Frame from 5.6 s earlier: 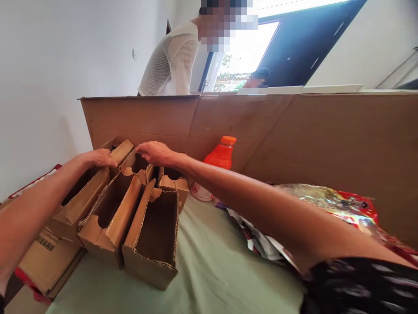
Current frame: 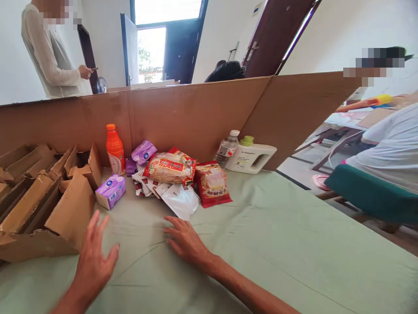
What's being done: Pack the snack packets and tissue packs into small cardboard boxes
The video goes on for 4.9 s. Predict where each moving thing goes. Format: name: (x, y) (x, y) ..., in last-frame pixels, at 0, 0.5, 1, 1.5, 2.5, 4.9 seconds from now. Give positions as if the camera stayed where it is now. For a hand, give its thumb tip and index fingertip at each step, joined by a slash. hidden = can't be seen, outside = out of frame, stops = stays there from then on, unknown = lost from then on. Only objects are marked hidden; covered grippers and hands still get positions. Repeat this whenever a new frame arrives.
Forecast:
small cardboard box with wide flaps: (57, 222) (57, 222) (57, 222) (59, 219) (139, 249) (152, 239)
purple tissue pack: (110, 191) (124, 182) (126, 179) stops
left hand: (111, 240)/(108, 218) (128, 200)/(119, 190) (106, 215)/(98, 195) (56, 224)/(63, 215) (113, 281)/(100, 246) (105, 254)/(112, 216)
right hand: (172, 240)/(163, 235) (167, 230)/(160, 223) (168, 233)/(161, 232) (167, 233)/(161, 235) (186, 248)/(173, 244) (207, 245)/(185, 220)

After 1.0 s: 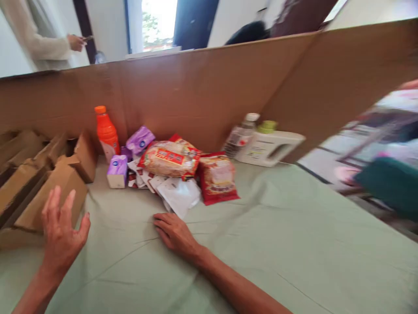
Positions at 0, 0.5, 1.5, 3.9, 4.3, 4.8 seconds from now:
small cardboard box with wide flaps: (44, 206) (41, 214) (126, 245) (139, 236) (140, 235) (142, 243)
left hand: (86, 214)/(75, 192) (27, 225)/(39, 213) (90, 283)/(82, 243) (69, 266)/(73, 227) (90, 247)/(106, 214) (94, 278)/(107, 220)
right hand: (158, 230)/(151, 228) (157, 230)/(150, 232) (172, 252)/(160, 245) (196, 251)/(174, 221) (184, 254)/(169, 211) (179, 262)/(169, 198)

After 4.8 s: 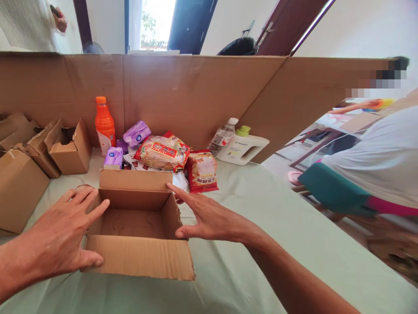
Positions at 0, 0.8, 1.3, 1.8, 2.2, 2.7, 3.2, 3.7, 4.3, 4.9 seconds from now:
small cardboard box with wide flaps: (137, 225) (136, 222) (136, 219) (137, 220) (137, 220) (140, 238) (139, 235) (142, 227) (140, 220) (136, 217)
large clear and red snack bag: (162, 153) (162, 153) (161, 153) (161, 155) (204, 84) (135, 198) (141, 196) (137, 205) stops
left hand: (96, 252)/(108, 202) (93, 241)/(115, 195) (99, 249)/(116, 195) (104, 247)/(116, 193) (107, 253)/(111, 189) (104, 256)/(111, 187) (107, 250)/(102, 184) (111, 247)/(107, 187) (108, 238)/(112, 197) (108, 238)/(125, 209)
right hand: (173, 234)/(165, 183) (178, 203)/(169, 175) (172, 154)/(172, 145) (174, 158)/(174, 155) (198, 148)/(204, 140) (161, 203)/(176, 206) (162, 198)/(177, 203) (162, 202)/(163, 208) (179, 196)/(171, 191) unknown

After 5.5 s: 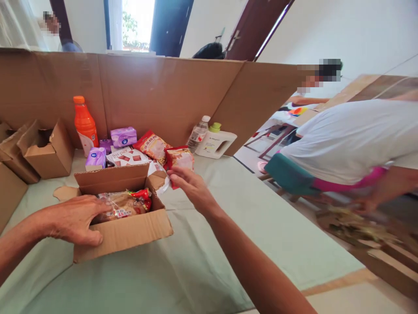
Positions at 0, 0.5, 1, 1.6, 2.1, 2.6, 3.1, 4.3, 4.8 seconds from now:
small cardboard box with wide flaps: (119, 216) (116, 216) (119, 217) (119, 205) (121, 207) (112, 205) (189, 227) hidden (238, 164)
small cardboard box with torn flaps: (48, 151) (48, 151) (48, 151) (48, 151) (48, 151) (48, 151) (48, 151) (48, 151) (46, 160)
large clear and red snack bag: (124, 204) (116, 208) (116, 208) (116, 208) hidden hidden hidden hidden hidden
left hand: (94, 237)/(109, 222) (58, 239)/(66, 217) (90, 254)/(95, 208) (88, 220)/(80, 196) (88, 226)/(96, 202) (82, 220)/(93, 199) (145, 231)/(161, 213) (205, 217)/(218, 196) (60, 149)/(50, 140)
right hand: (171, 178)/(168, 172) (144, 203)/(135, 198) (145, 207)/(135, 188) (157, 211)/(154, 179) (149, 236)/(137, 192) (144, 222)/(132, 194) (220, 259)/(205, 226) unknown

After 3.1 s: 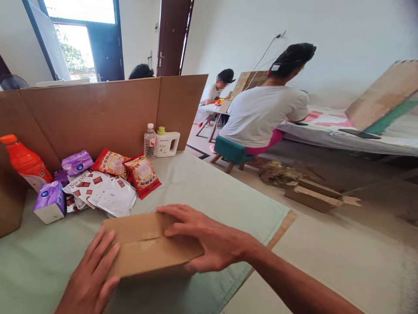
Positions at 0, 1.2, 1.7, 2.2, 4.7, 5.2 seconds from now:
small cardboard box with wide flaps: (152, 247) hidden (175, 167) stops
small cardboard box with torn flaps: (10, 201) (10, 201) outside outside hidden hidden
left hand: (109, 273)/(119, 245) (172, 224)/(177, 198) outside outside unknown

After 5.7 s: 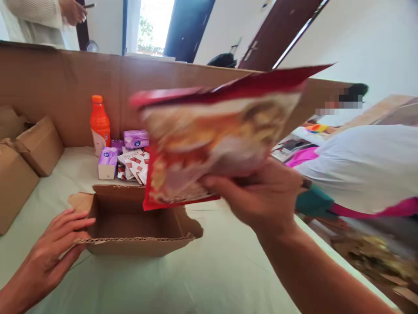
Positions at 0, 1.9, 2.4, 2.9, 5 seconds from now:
red snack packet: (219, 140) hidden hidden hidden (136, 244)
white snack pouch: hidden (158, 181) (213, 151) (124, 225) (131, 230)
white snack pouch: hidden hidden (156, 180) (156, 180) (121, 221)
right hand: (196, 175)/(212, 182) (163, 176)/(158, 172) (205, 161)/(214, 169) (141, 239)/(139, 231) (133, 221)/(134, 224)

